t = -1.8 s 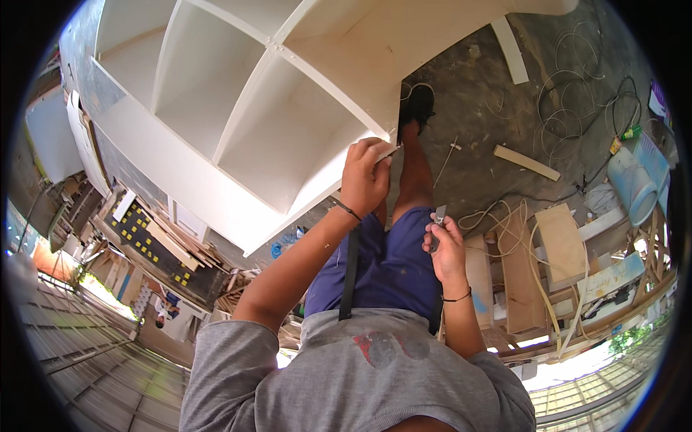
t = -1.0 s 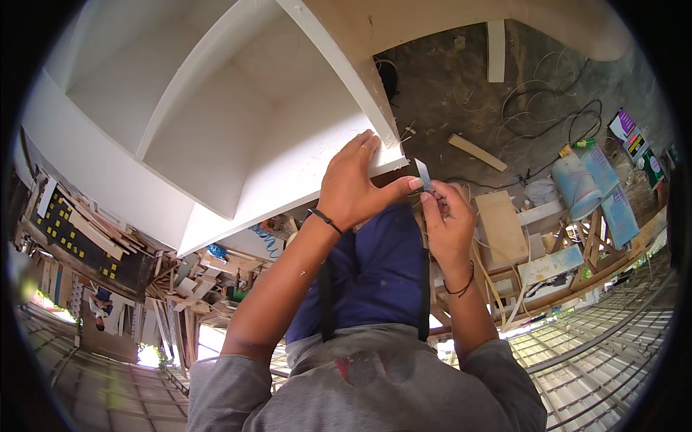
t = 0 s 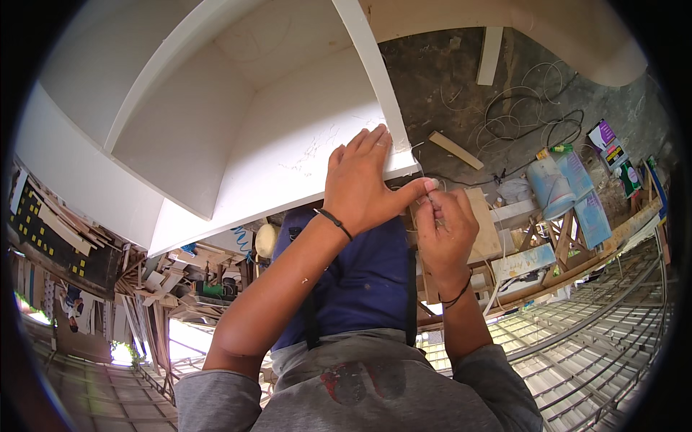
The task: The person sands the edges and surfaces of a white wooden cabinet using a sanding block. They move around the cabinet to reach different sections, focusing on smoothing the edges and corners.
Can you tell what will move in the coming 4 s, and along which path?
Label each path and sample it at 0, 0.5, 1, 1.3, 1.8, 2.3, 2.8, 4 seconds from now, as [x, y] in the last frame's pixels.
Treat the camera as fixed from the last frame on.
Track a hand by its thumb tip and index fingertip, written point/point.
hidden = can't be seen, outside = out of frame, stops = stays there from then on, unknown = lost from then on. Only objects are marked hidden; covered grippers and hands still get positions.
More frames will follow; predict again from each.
left hand: [427, 187]/[384, 136] [424, 181]/[386, 139] [423, 171]/[389, 142] [420, 163]/[396, 148] [423, 173]/[393, 142] [422, 169]/[395, 143] [417, 157]/[393, 145] [387, 184]/[371, 152]
right hand: [426, 204]/[426, 196] [425, 199]/[425, 191] [424, 191]/[421, 184] [420, 187]/[420, 178] [420, 193]/[420, 186] [419, 190]/[419, 183] [415, 175]/[417, 167] [431, 200]/[436, 194]

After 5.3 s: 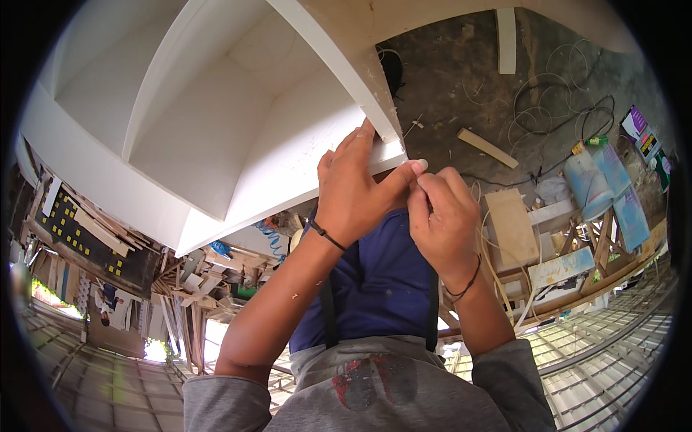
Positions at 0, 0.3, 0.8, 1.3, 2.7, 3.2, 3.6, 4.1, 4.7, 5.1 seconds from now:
thin metal utility blade: [413, 173] [418, 153] [409, 162] [410, 154] [411, 185] [411, 190] [407, 186] [400, 191] [409, 161] [530, 182]
left hand: [420, 168]/[378, 125] [394, 143]/[379, 121] [410, 155]/[388, 132] [404, 146]/[381, 122] [396, 177]/[365, 130] [399, 180]/[367, 130] [391, 175]/[365, 132] [383, 167]/[364, 132] [392, 166]/[370, 131] [446, 157]/[450, 145]
right hand: [419, 190]/[419, 185] [423, 179]/[424, 169] [417, 183]/[416, 173] [417, 171]/[419, 162] [415, 187]/[417, 195] [414, 191]/[414, 198] [409, 186]/[413, 196] [406, 175]/[410, 187] [417, 171]/[419, 181] [534, 184]/[528, 187]

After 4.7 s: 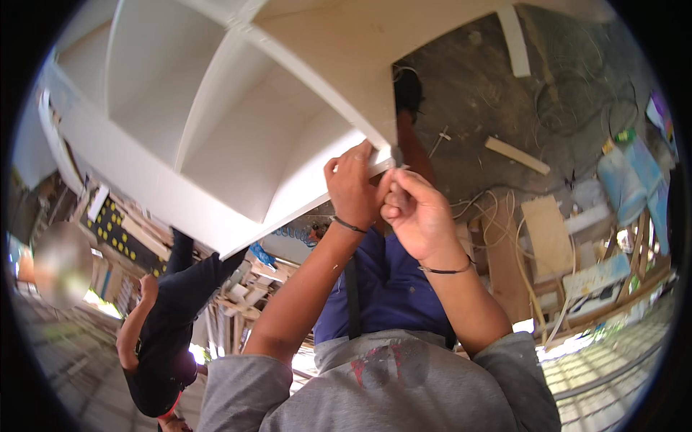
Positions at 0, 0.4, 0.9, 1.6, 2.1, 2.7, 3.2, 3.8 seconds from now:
thin metal utility blade: [397, 162] [523, 174] [544, 157] [596, 177] [550, 211] [497, 179] [424, 140] [388, 149]
left hand: [392, 170]/[369, 141] [437, 158]/[440, 146] [409, 132]/[403, 128] [392, 130]/[385, 123] [383, 147]/[363, 134] [341, 146]/[336, 155] [331, 141]/[332, 147] [334, 145]/[333, 149]
right hand: [405, 170]/[406, 178] [528, 176]/[521, 179] [551, 151]/[548, 160] [601, 178]/[599, 176] [552, 215]/[554, 216] [488, 188]/[491, 176] [426, 148]/[419, 135] [399, 146]/[389, 144]

